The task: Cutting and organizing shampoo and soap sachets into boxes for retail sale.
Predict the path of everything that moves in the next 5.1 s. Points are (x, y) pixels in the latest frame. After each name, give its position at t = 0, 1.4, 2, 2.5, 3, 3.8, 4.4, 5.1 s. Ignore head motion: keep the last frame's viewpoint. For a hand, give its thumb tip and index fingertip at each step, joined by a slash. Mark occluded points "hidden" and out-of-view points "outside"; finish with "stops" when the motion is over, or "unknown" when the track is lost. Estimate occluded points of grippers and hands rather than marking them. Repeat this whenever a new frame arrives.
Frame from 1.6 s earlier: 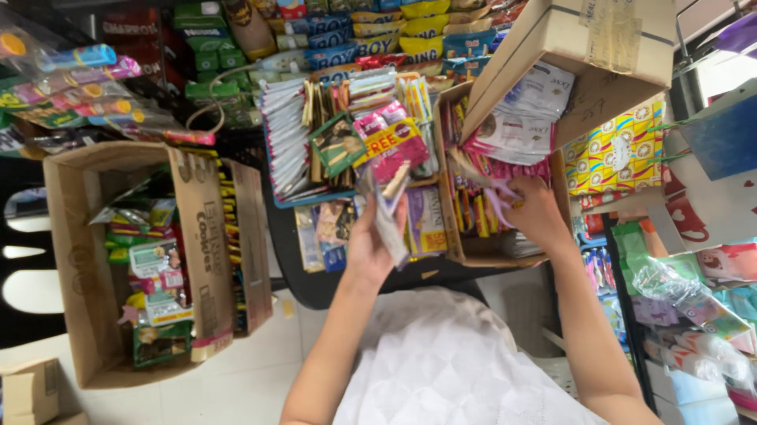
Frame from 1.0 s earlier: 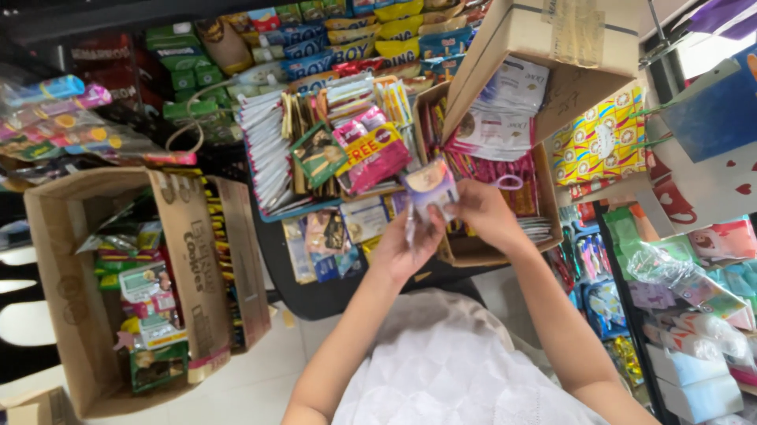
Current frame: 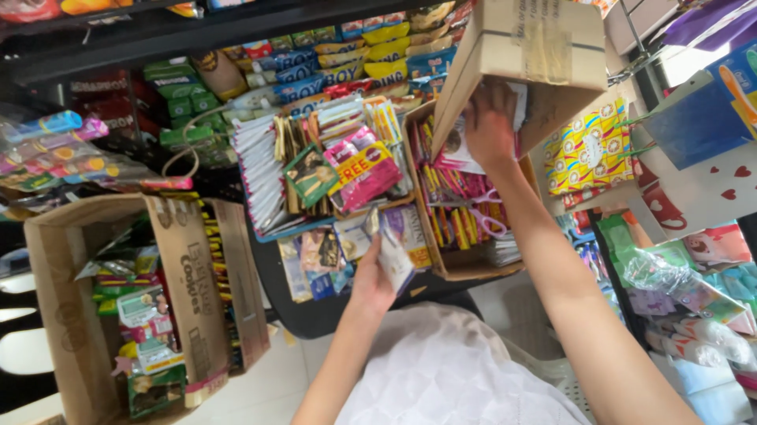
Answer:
lilac-handled scissors: (475, 209) (475, 209) (475, 209) (475, 209) (472, 216) (454, 231) (309, 165) (342, 233)
white, teal and pink sachet pack: (149, 328) (149, 328) (149, 328) (149, 328) (149, 328) (149, 328) (149, 328) (131, 357)
white Dove sachet: (394, 254) (499, 101) hidden hidden hidden hidden hidden hidden
left hand: (377, 238)/(390, 234) (494, 104)/(498, 101) (466, 172)/(466, 142) (342, 276)/(331, 259) (343, 275)/(324, 267) (347, 272)/(340, 274) (279, 305)/(274, 292) (114, 391)/(61, 406)
right hand: (472, 105)/(479, 84) (510, 105)/(508, 81) (463, 119)/(474, 83) (476, 164)/(481, 155) (483, 229)/(482, 205) (451, 254)/(450, 242) (300, 189)/(314, 165) (333, 242)/(344, 238)

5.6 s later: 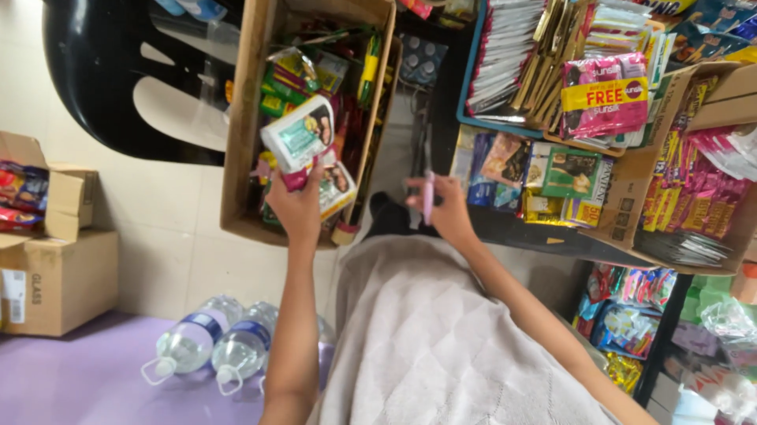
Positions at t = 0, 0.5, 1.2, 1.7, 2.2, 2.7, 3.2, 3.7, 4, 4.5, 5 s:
lilac-handled scissors: (427, 179) (435, 170) (619, 229) (620, 237) (647, 243) (647, 252) (665, 209) (711, 192) outside outside (725, 176)
purple Pantene sachet strip: (595, 192) (595, 192) (595, 192) (595, 192) (595, 192) (545, 177) (602, 202) (598, 193) (626, 123) (642, 137) (612, 171)
white, teal and pink sachet pack: (310, 156) (376, 174) (402, 194) (322, 198) (340, 124) stops
left hand: (319, 163)/(298, 159) (334, 184)/(359, 167) (408, 203)/(390, 196) (348, 183)/(307, 187) (590, 233)/(607, 202) (550, 166)/(553, 171) (620, 225)/(658, 208) (653, 184)/(652, 171) (663, 113)/(685, 103) (680, 104)/outside (681, 152)/(698, 142)
right hand: (410, 202)/(414, 185) (401, 203)/(422, 191) (609, 233)/(589, 244) (611, 249)/(601, 257) (635, 249)/(629, 251) (640, 256)/(634, 261) (657, 219)/(644, 203) (676, 216)/(676, 196) outside/(741, 199) outside/(749, 175) (706, 201)/(728, 169)

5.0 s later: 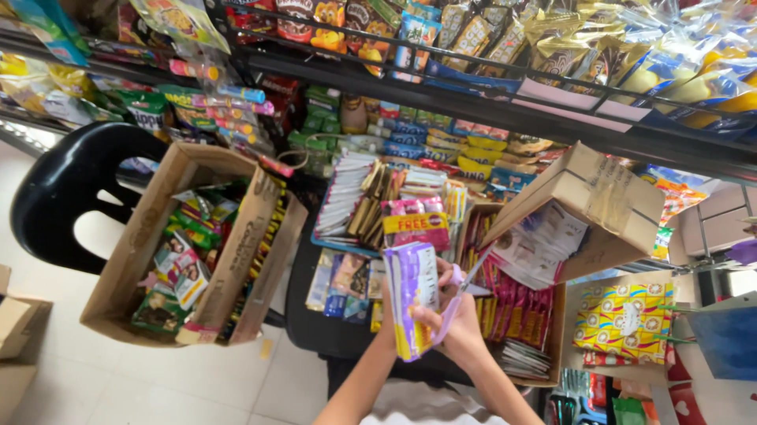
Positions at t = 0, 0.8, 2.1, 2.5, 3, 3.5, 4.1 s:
lilac-handled scissors: (457, 293) (503, 270) (460, 262) (502, 243) (503, 292) (493, 304) (488, 302)
purple Pantene sachet strip: (412, 297) (425, 277) (417, 260) (425, 259) (401, 188) (397, 206) (418, 203)
left hand: (416, 275)/(428, 267) (372, 263)/(395, 260) (386, 243)/(387, 206) (415, 254)/(418, 239) (379, 168)/(395, 158) (408, 219)/(426, 157) (413, 228)/(442, 168)
right hand: (413, 311)/(438, 285) (470, 276)/(491, 270) (429, 270)/(446, 265) (473, 251)/(487, 242) (510, 327)/(508, 326) (510, 353)/(507, 339) (498, 350)/(508, 341)

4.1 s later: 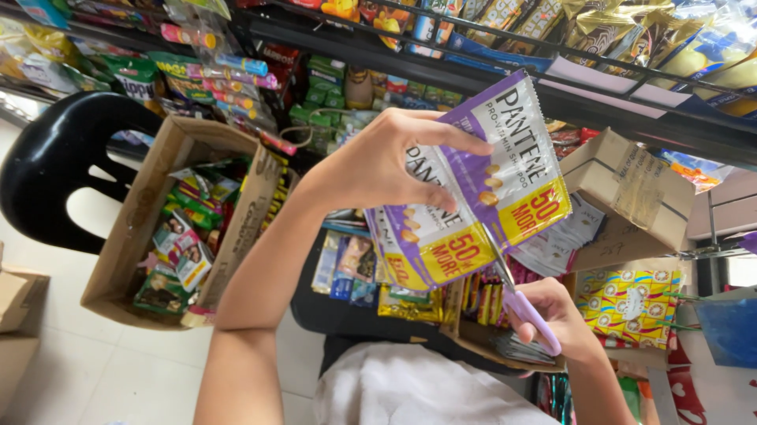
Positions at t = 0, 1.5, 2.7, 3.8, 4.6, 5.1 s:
lilac-handled scissors: (510, 289) (497, 291) (498, 299) (496, 295) (484, 275) (489, 296)
purple Pantene sachet strip: (461, 189) (456, 220) (450, 265) (455, 287) (456, 288) (452, 312)
left hand: (449, 215)/(485, 150) (461, 239)/(504, 176) (456, 263)/(504, 218) (466, 280)/(506, 230) (469, 277)/(500, 236) (475, 290)/(506, 243)
right hand: (522, 338)/(527, 328) (498, 330)/(505, 325) (485, 326)/(474, 304) (484, 324)/(479, 312) (485, 323)/(474, 302) (492, 323)/(485, 317)

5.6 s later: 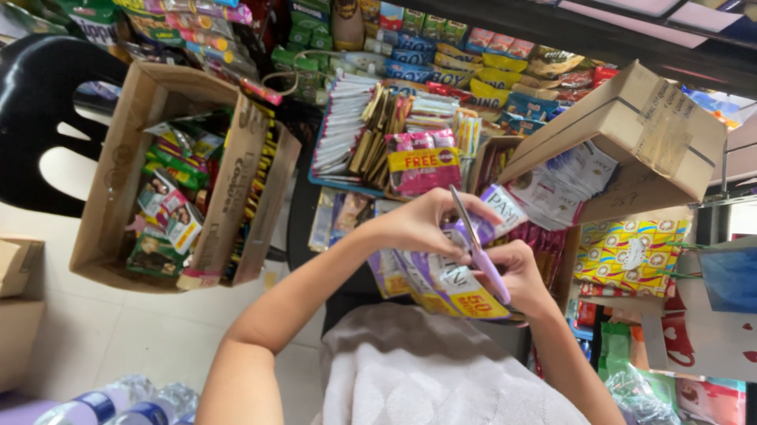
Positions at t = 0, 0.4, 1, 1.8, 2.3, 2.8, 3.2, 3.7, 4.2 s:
lilac-handled scissors: (478, 250) (492, 247) (494, 279) stops
purple Pantene sachet strip: (438, 281) (451, 252) (527, 281) (459, 298) (465, 294) (466, 290) (467, 288) (498, 242) (570, 251)
single purple Pantene sachet: (497, 213) (432, 189) (479, 240) (494, 256) (502, 243) (501, 240) (594, 189) (576, 222) (529, 261)
left hand: (463, 265)/(495, 227) (428, 225)/(436, 195) (469, 245)/(484, 217) (462, 268)/(461, 258) (447, 248)/(445, 232) (438, 250)/(436, 239) (431, 251)/(430, 240) (450, 177)/(447, 168) (576, 212)/(591, 201)
right hand: (475, 278)/(476, 274) (484, 257)/(498, 244) (491, 251)/(481, 239) (513, 254)/(514, 248) (520, 256)/(517, 254) (524, 253)/(524, 246) (598, 203)/(607, 203) (583, 236)/(592, 242) (542, 272)/(546, 270)

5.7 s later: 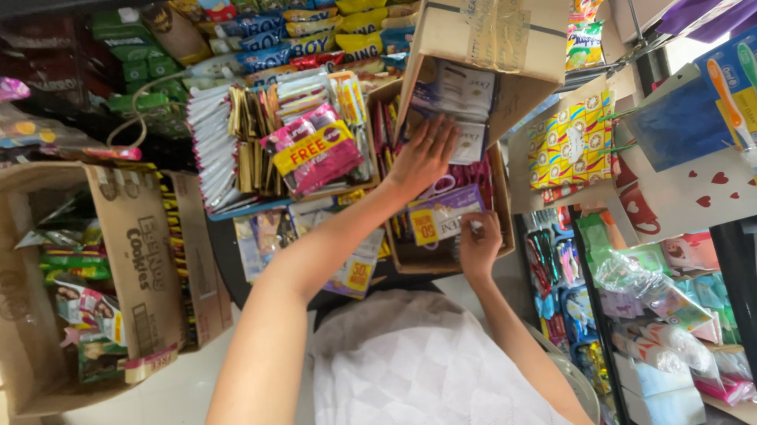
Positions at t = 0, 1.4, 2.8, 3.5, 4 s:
left hand: (444, 153)/(454, 127) (461, 84)/(461, 75) (454, 98)/(456, 76) (467, 84)/(467, 71) (457, 151)/(463, 121)

